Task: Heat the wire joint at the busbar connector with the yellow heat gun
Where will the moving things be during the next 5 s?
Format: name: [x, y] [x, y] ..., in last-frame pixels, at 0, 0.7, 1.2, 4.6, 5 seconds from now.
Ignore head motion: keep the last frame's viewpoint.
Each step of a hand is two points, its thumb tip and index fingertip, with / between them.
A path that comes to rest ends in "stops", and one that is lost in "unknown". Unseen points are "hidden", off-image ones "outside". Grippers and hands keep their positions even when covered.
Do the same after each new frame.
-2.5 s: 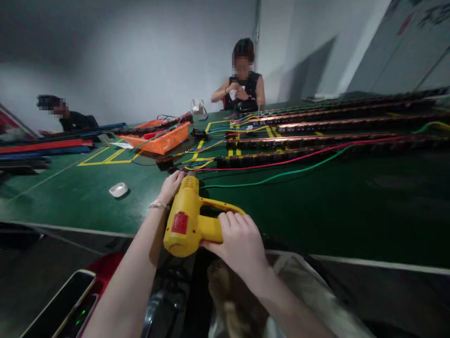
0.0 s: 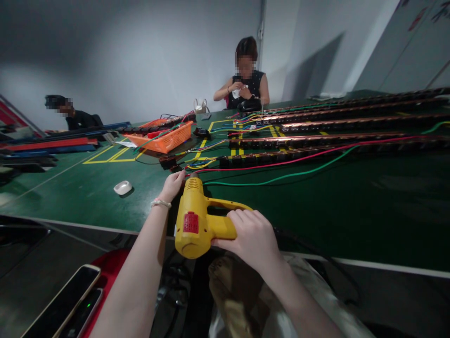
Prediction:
yellow heat gun: [198, 220] [234, 216] [260, 214] stops
right hand: [209, 242]/[229, 225] [250, 231]/[267, 222] [283, 233]/[295, 225] unknown

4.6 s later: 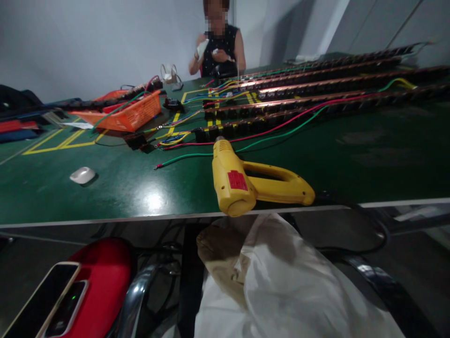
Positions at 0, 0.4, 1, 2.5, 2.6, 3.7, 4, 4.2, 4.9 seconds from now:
yellow heat gun: [238, 178] [238, 178] [235, 181] [188, 192] [183, 193] [227, 186] [237, 186] [237, 184] [185, 194]

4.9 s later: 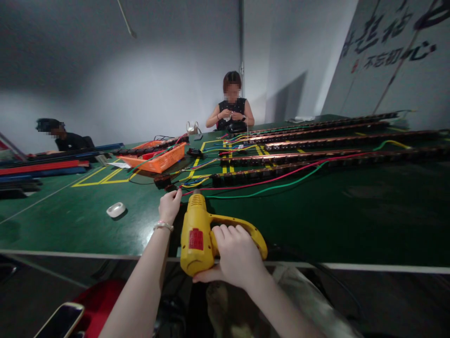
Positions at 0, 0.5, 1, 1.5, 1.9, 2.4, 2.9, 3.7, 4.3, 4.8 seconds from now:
yellow heat gun: [201, 236] [196, 239] [215, 234] [241, 225] [269, 219] [261, 220] [221, 229] [192, 242] [214, 232] [216, 231]
right hand: [190, 282]/[215, 241] [186, 287]/[211, 243] [213, 278]/[228, 234] [244, 261]/[253, 224] [269, 253]/[282, 218] [258, 252]/[275, 221] [214, 269]/[233, 223] [186, 295]/[205, 241] [212, 278]/[225, 231] outside/[115, 323]

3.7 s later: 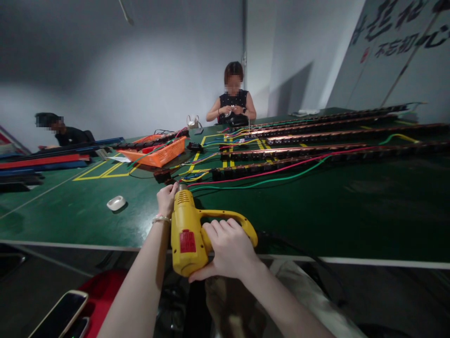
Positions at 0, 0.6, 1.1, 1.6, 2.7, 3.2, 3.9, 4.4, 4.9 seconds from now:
yellow heat gun: [191, 236] [213, 225] [214, 225] [214, 225] [214, 225] [202, 224] [206, 228] [249, 224] [241, 223]
left hand: [177, 184]/[175, 196] [177, 184]/[176, 196] [180, 186]/[181, 195] [180, 187]/[182, 194] [181, 182]/[180, 189] [186, 184]/[183, 195] [189, 187]/[187, 190] [188, 186]/[186, 189] [185, 184]/[184, 187]
right hand: [184, 286]/[204, 235] [210, 270]/[224, 224] outside/[114, 313] unknown

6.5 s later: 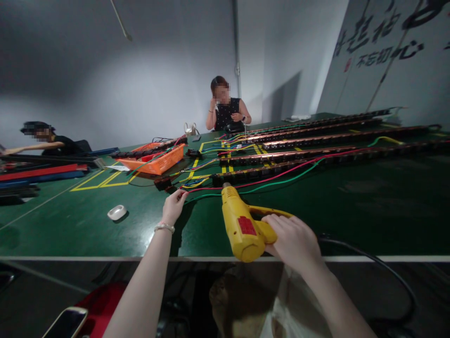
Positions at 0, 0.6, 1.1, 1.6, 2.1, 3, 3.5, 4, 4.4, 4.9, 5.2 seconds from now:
yellow heat gun: [245, 224] [257, 222] [204, 234] [197, 238] [233, 227] [255, 220] [212, 231] [190, 238] [198, 243] stops
left hand: [187, 193]/[187, 196] [186, 190]/[187, 194] [183, 190]/[186, 197] [183, 191]/[185, 197] [181, 190]/[184, 196] [180, 189]/[183, 195] [181, 189]/[183, 196] [184, 195]/[184, 194] [187, 207]/[188, 202] [184, 197]/[183, 203] [181, 194]/[179, 206]
right hand: [266, 234]/[263, 223] [281, 237]/[278, 225] [220, 246]/[225, 235] [213, 247]/[219, 235] [253, 237]/[252, 224] [276, 235]/[275, 223] [227, 244]/[232, 232] [203, 252]/[213, 238] [214, 253]/[221, 240] stops

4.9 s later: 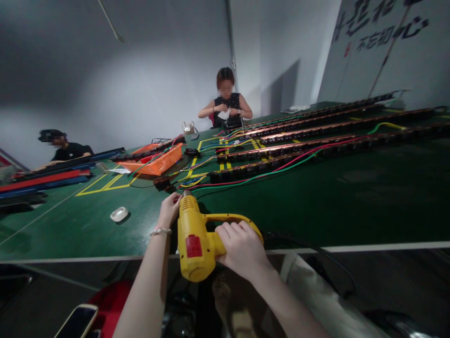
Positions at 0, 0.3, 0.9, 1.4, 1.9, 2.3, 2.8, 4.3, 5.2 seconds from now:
yellow heat gun: [197, 240] [197, 241] [199, 249] [220, 243] [262, 240] [269, 236] [229, 231] [224, 220] [247, 217]
green wire: [262, 177] [262, 177] [255, 178] [253, 177] [250, 179] [248, 179] [247, 181] [255, 177] [252, 173]
left hand: [183, 196]/[182, 202] [180, 193]/[179, 205] [171, 193]/[174, 204] [169, 191]/[171, 202] [170, 191]/[172, 201] [169, 190]/[172, 201] [171, 190]/[174, 200] [182, 194]/[183, 201] [176, 188]/[179, 197]
right hand: [214, 249]/[219, 236] [215, 248]/[220, 236] [217, 254]/[221, 241] [240, 245]/[239, 236] [289, 243]/[279, 233] [293, 243]/[283, 231] [250, 240]/[248, 230] [232, 253]/[239, 218] [248, 247]/[264, 218]

